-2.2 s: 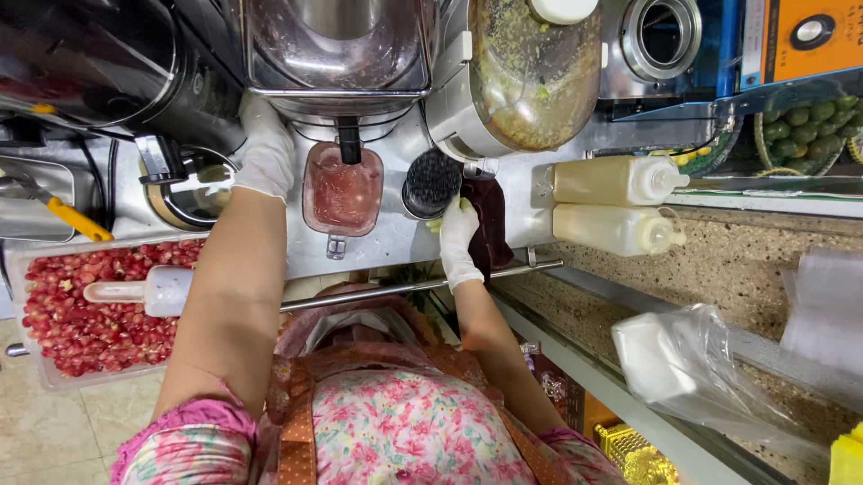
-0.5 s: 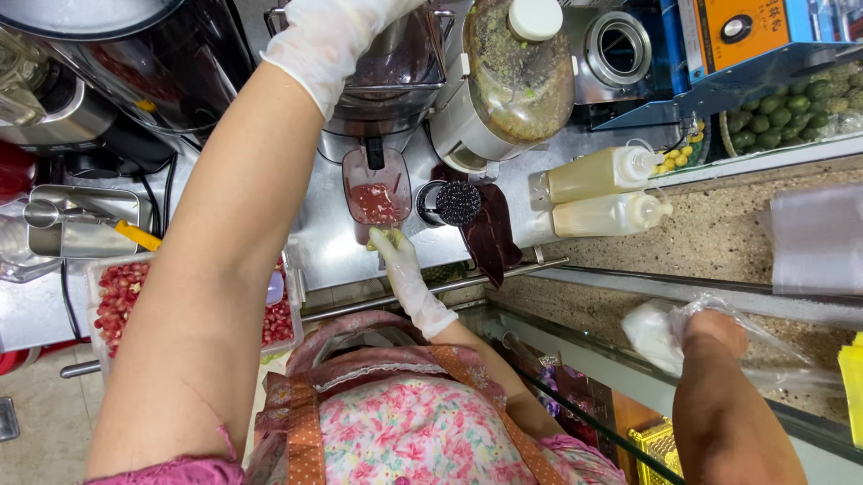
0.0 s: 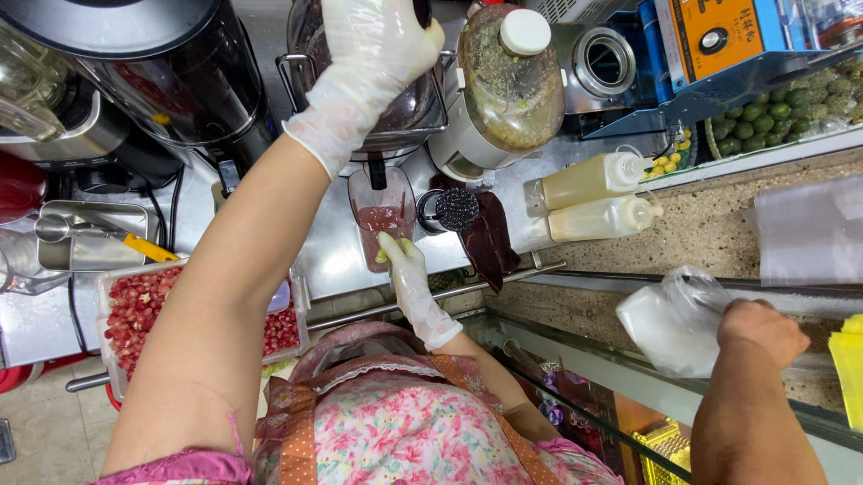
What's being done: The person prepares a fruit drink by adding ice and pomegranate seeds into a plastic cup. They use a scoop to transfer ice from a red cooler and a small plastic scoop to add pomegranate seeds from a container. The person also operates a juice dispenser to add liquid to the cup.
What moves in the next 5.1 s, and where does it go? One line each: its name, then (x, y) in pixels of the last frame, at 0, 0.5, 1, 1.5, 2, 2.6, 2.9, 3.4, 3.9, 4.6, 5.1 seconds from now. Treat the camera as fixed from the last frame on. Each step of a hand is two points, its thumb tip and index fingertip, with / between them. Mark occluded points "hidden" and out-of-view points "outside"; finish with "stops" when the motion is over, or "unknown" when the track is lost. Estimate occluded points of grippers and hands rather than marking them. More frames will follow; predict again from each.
clear plastic juice jug: (382, 213) (402, 247) (400, 241) (396, 217) (397, 217) (398, 230) (396, 251) (287, 439) (236, 411) (239, 407) outside
steel juicer with clear lid: (378, 88) (364, 112) (366, 126) (377, 122) (387, 118) stops
left hand: (435, 18)/(412, 5) (443, 126)/(417, 68) (441, 106)/(415, 46) unknown
right hand: (384, 238)/(383, 248) (394, 251)/(393, 259) (393, 249)/(392, 257) (401, 241)/(397, 250) (397, 258)/(409, 246) (400, 208)/(407, 201) (396, 222)/(403, 211) (305, 337)/(301, 324) (299, 440)/(296, 433) (274, 434)/(272, 420) (72, 389)/(83, 409)

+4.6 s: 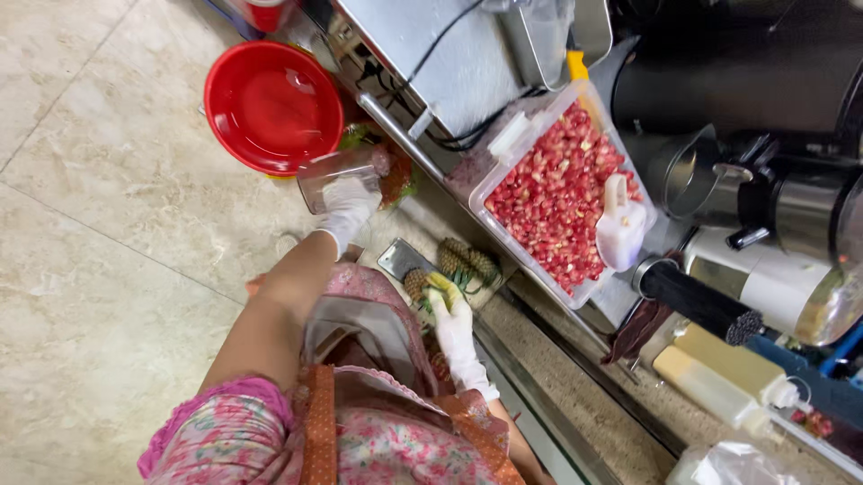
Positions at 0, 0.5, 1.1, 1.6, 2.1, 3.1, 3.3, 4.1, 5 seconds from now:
clear plastic juice jug: (340, 178) (165, 70) outside outside outside outside outside outside outside
left hand: (372, 193)/(358, 194) (114, 118)/(127, 131) outside outside outside outside outside outside outside
right hand: (432, 292)/(431, 274) (315, 0)/(287, 21) outside outside outside outside outside outside outside

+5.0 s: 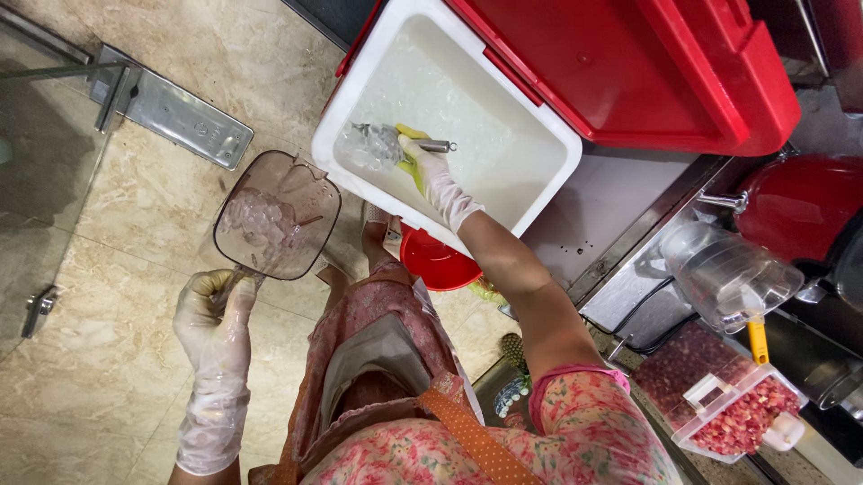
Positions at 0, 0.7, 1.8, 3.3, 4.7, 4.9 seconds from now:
clear plastic juice jug: (276, 216) (290, 225) (354, 211) (318, 239) (452, 313) (467, 312)
metal ice scoop: (382, 143) (386, 151) (509, 176) (423, 189) stops
left hand: (250, 286)/(239, 283) (259, 283)/(248, 277) (308, 246)/(312, 235) (273, 261)/(273, 258) (467, 358)/(447, 332) (487, 362)/(473, 335)
right hand: (402, 140)/(397, 129) (420, 147)/(404, 150) (569, 186)/(548, 185) (421, 225)/(454, 166) (455, 287)/(447, 278) (470, 293)/(464, 277)

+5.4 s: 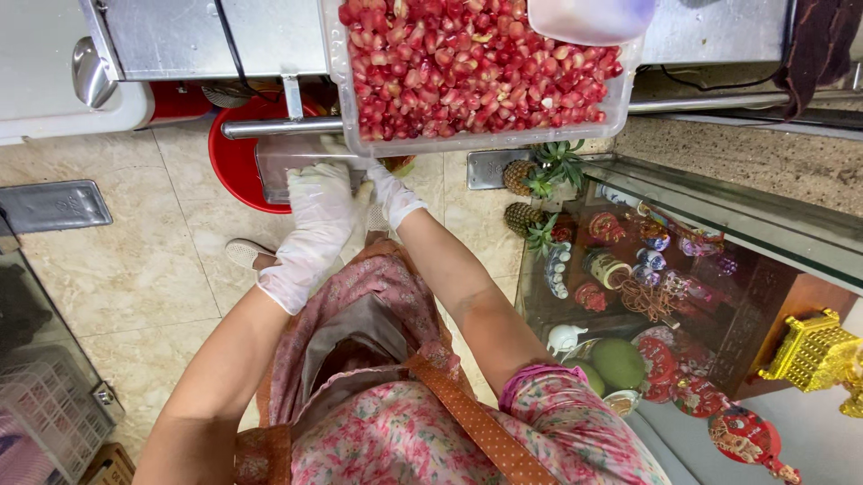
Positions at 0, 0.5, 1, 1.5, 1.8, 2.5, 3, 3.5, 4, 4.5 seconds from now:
clear plastic juice jug: (307, 164) (279, 222) (94, 162) (489, 195) (672, 142) outside outside stops
red cooler lid: outside outside outside (340, 169) stops
small white plastic scoop: (591, 18) (591, 18) (591, 18) (591, 18) (591, 18) (591, 18) (591, 18) (591, 18) (591, 18) (533, 74)
left hand: (369, 186)/(328, 179) (237, 272)/(239, 259) (58, 301)/(47, 281) (435, 249)/(443, 241) (709, 162)/(702, 174) (735, 21)/(715, 1) outside outside outside (471, 86)/(440, 56)
right hand: (336, 148)/(324, 138) (234, 194)/(231, 155) outside (467, 241)/(469, 222) (686, 262)/(678, 243) outside outside (831, 45)/outside (862, 50)/outside (506, 95)/(507, 52)

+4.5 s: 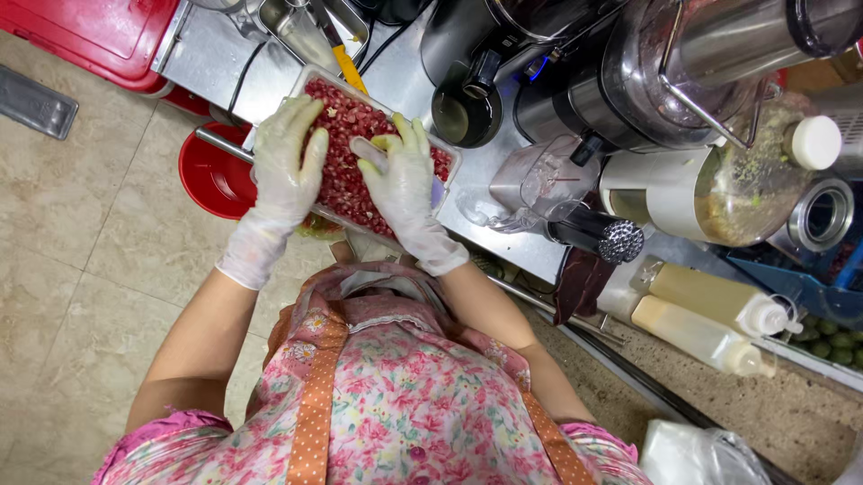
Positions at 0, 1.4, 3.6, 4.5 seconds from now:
clear plastic juice jug: (542, 178) (542, 178) (542, 178) (599, 188)
small white plastic scoop: (398, 172) (445, 180) outside (580, 198)
left hand: (325, 130)/(316, 99) (443, 154)/(438, 143) outside (504, 238)/(503, 235)
right hand: (359, 162)/(374, 137) (472, 183)/(469, 168) outside (625, 217)/(632, 205)

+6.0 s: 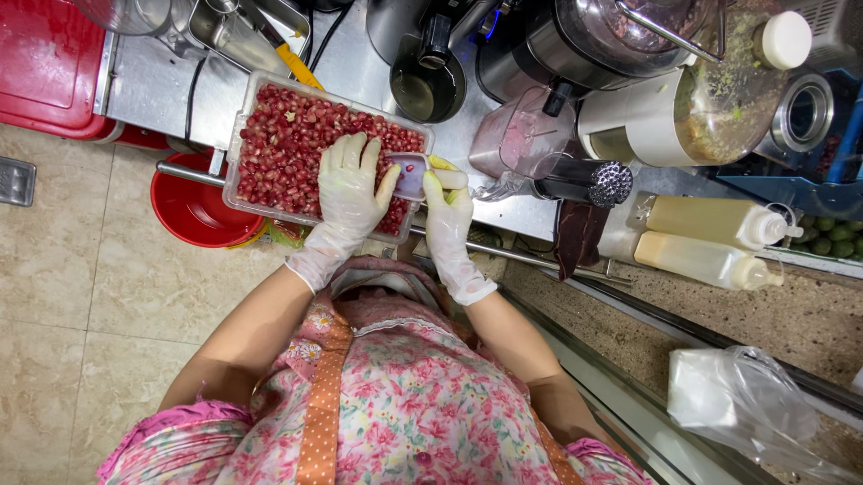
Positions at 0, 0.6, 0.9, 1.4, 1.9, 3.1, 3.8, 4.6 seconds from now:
clear plastic juice jug: (522, 137) (522, 137) (522, 137) (522, 137) (522, 137) (522, 137) (553, 136) (518, 81)
small white plastic scoop: (411, 176) (407, 174) (411, 173) (589, 119) outside hidden (675, 83) (419, 120)
left hand: (398, 169)/(376, 141) (393, 148)/(389, 144) (400, 148)/(396, 143) (615, 80)/(611, 72) outside outside (527, 156)/(529, 166) (356, 107)/(333, 68)
right hand: (429, 179)/(431, 174) (421, 169)/(413, 156) (426, 169)/(414, 151) (621, 118)/(598, 79) outside unknown

